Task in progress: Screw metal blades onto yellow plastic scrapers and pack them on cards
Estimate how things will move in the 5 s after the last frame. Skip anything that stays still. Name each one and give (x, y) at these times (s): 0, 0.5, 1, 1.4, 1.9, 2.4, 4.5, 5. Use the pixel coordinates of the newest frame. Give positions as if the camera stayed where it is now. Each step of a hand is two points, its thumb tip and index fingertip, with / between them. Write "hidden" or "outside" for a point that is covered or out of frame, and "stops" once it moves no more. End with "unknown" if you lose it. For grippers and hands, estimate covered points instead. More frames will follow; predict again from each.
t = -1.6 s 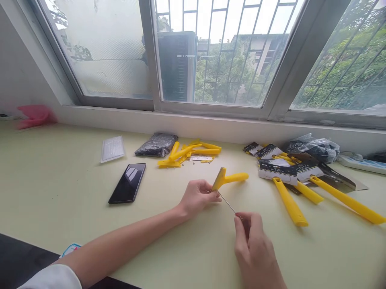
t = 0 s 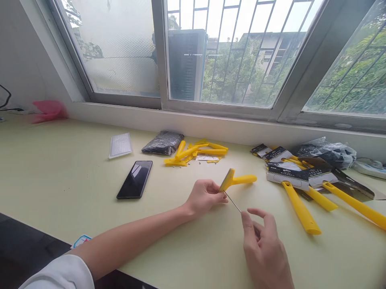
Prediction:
small screwdriver: (240, 211) (236, 209) (240, 208) (238, 204) (233, 201) (233, 198) hidden outside
yellow scraper with fitted blade: (236, 181) (235, 179) (235, 179) (234, 179) (231, 176) (233, 176) hidden outside
carded yellow scraper: (297, 203) (297, 203) (297, 203) (297, 203) (297, 203) (297, 203) (297, 203) (256, 192)
left hand: (232, 194)/(222, 195) (230, 192)/(221, 193) (231, 193)/(222, 194) (231, 193)/(221, 193) (228, 190)/(220, 192) (229, 191)/(222, 192) (296, 169)/(280, 165) (266, 183)/(259, 166)
right hand: (244, 214)/(245, 216) (239, 214)/(238, 227) (245, 212)/(243, 225) (238, 214)/(247, 226) (229, 208)/(235, 218) (234, 199)/(234, 206) unknown

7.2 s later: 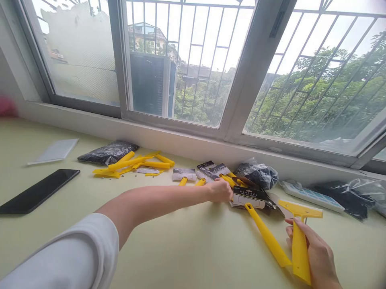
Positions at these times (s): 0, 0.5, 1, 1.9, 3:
small screwdriver: (305, 221) (319, 218) hidden hidden (213, 234)
yellow scraper with fitted blade: (300, 237) (303, 225) (208, 208) (187, 228) (195, 254)
black and white packaging card: hidden (195, 196) (191, 206) (181, 233) (197, 259)
left hand: (225, 202)/(227, 195) (201, 191)/(200, 194) unknown
right hand: (296, 218)/(288, 221) (306, 217)/(299, 216) (203, 211)/(203, 204) unknown

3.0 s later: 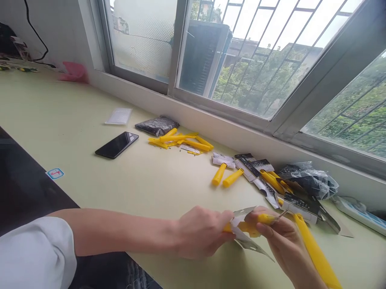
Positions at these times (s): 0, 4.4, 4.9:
small screwdriver: (279, 217) (240, 201) (225, 212)
yellow scraper with fitted blade: (250, 226) (253, 207) (253, 207)
black and white packaging card: (247, 230) (256, 190) (256, 190)
yellow scraper body: hidden (230, 210) (222, 225)
left hand: (230, 238)/(228, 225) (200, 150)/(200, 146) (211, 203)/(210, 202)
right hand: (259, 223)/(253, 218) (231, 197)/(214, 205) (215, 213)/(217, 230)

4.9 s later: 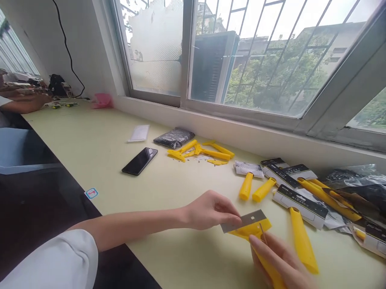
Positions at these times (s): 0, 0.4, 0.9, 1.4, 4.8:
yellow scraper body: (262, 253) (263, 258) (264, 259) (262, 261) (249, 258)
metal scraper blade: (244, 221) (245, 223) (234, 201) (251, 219) (246, 233)
left hand: (245, 225)/(243, 223) (244, 227)/(244, 224) (241, 208)/(230, 209) (240, 214)/(244, 205) (244, 245)/(236, 250)
right hand: (251, 237)/(256, 259) (249, 244)/(255, 265) (250, 245)/(263, 273) (248, 240)/(264, 275) unknown

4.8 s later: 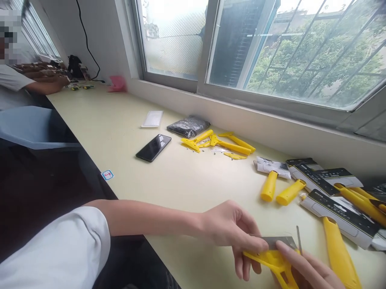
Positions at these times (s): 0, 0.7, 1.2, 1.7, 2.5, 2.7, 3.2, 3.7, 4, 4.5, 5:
small screwdriver: hidden hidden (309, 239) (315, 241) (305, 235) (301, 233) (305, 235) (309, 234) (309, 234) (312, 235) (313, 234)
yellow scraper body: (281, 273) (275, 266) (273, 262) (274, 267) (273, 268) (270, 266) (272, 270) (274, 268) stops
metal scraper blade: (277, 242) (273, 234) (271, 230) (276, 230) (281, 235) hidden hidden hidden hidden hidden hidden
yellow plastic clamp plate: (236, 156) (236, 156) (250, 152) (268, 148) (266, 219) (279, 230) (294, 240) (291, 238) stops
left hand: (277, 258)/(261, 258) (262, 206)/(247, 213) (246, 162)/(245, 157) (262, 154)/(258, 152) (276, 220)/(269, 220) (280, 218)/(270, 216) (286, 235)/(285, 233) (286, 230)/(286, 231) (287, 234)/(287, 235) (291, 231)/(288, 231) (287, 227)/(284, 230)

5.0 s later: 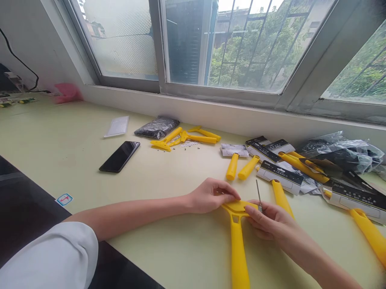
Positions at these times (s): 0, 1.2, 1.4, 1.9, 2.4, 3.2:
small screwdriver: (259, 198) (264, 196) (264, 196) (263, 199) (258, 201) (259, 207)
yellow scraper body: (237, 234) (243, 232) (243, 230) (260, 233) (258, 236) (258, 236)
left hand: (241, 199)/(242, 201) (235, 203)/(232, 202) (235, 196)/(229, 197) (244, 206)/(231, 207) (237, 198)/(229, 206) (238, 201)/(234, 209)
right hand: (246, 204)/(242, 212) (247, 199)/(243, 203) (246, 197)/(246, 206) (244, 202)/(245, 218) (242, 207)/(248, 223) (246, 211)/(246, 217)

